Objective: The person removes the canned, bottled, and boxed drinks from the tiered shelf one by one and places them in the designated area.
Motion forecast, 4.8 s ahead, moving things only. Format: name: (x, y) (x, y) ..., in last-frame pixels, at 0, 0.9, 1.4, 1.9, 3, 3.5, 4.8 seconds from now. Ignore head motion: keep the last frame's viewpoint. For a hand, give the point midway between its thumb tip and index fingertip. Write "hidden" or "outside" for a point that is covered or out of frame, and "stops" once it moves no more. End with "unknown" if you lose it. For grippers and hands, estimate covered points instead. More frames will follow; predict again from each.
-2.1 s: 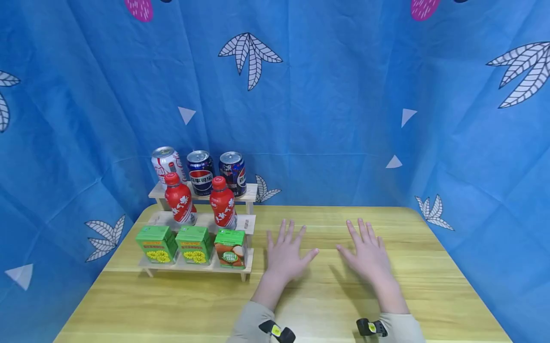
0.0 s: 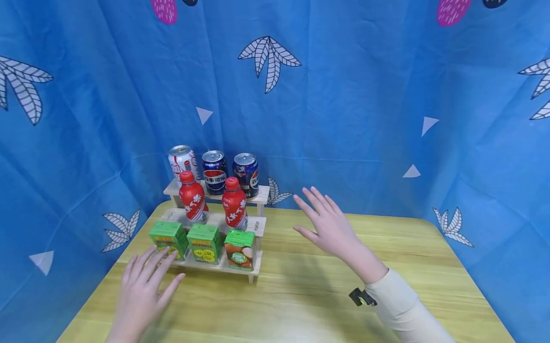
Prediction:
dark blue Pepsi can: (246, 174) (246, 174) (246, 174) (246, 174) (250, 177) (259, 179) (314, 208)
left hand: (183, 264) (166, 267) stops
right hand: (297, 211) (268, 177) (254, 168) (247, 165) (247, 167) (257, 171) (311, 198)

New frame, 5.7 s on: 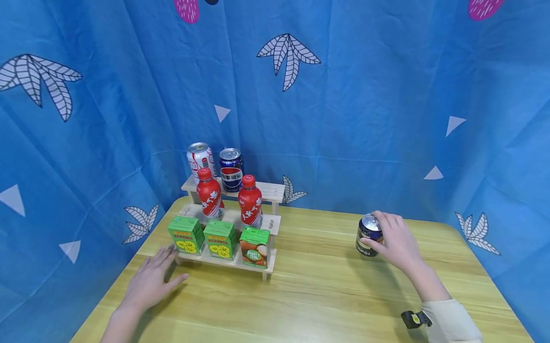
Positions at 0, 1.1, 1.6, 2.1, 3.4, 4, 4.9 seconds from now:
dark blue Pepsi can: (370, 234) (406, 244) (415, 246) stops
right hand: (367, 226) (406, 232) (416, 234) (417, 235) (397, 209) (359, 190) (293, 179)

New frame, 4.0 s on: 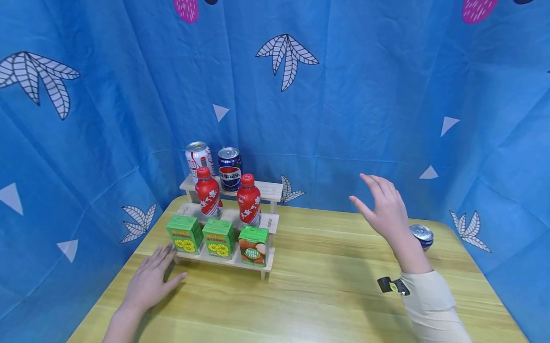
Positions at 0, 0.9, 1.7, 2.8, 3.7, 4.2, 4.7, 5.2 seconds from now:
blue Pepsi can with Chinese logo: (229, 169) (229, 169) (229, 169) (229, 169) (230, 170) (232, 170) (238, 167) (254, 166)
right hand: (356, 188) (291, 178) (253, 165) (226, 154) (225, 160) (226, 161) (233, 160) (248, 158)

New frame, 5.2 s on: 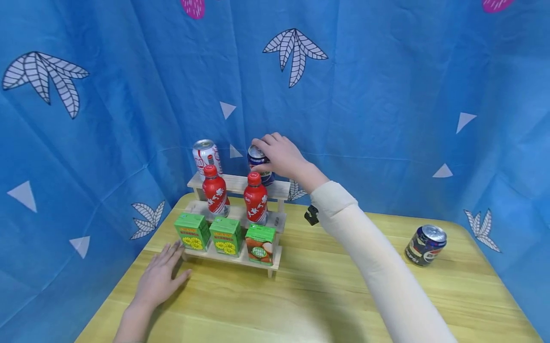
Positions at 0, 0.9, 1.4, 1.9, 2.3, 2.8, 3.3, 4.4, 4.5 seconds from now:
blue Pepsi can with Chinese logo: (260, 165) (298, 171) (322, 184) (340, 206) (352, 216) (364, 228) (373, 237) (380, 240) (380, 240)
right hand: (254, 157) (291, 163) (315, 175) (334, 196) (348, 206) (360, 218) (369, 225) (376, 228) (376, 228)

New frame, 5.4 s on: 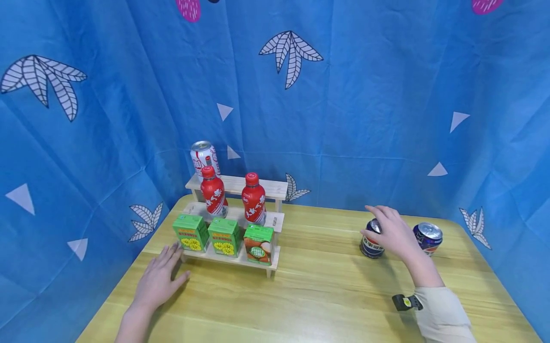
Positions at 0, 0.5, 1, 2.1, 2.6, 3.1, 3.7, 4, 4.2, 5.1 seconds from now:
right hand: (364, 218) (343, 204) (320, 191) (258, 178) (225, 173) (208, 157) (202, 150) stops

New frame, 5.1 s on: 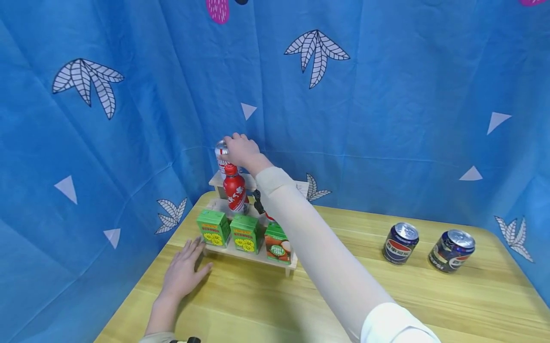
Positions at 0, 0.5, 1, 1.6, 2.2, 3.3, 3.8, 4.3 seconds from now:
white and red soda can: (227, 159) (225, 159) (229, 158) (237, 155) (251, 154) (292, 161) (317, 174) (342, 191)
right hand: (225, 149) (224, 148) (229, 151) (234, 145) (249, 141) (289, 149) (316, 162) (341, 180)

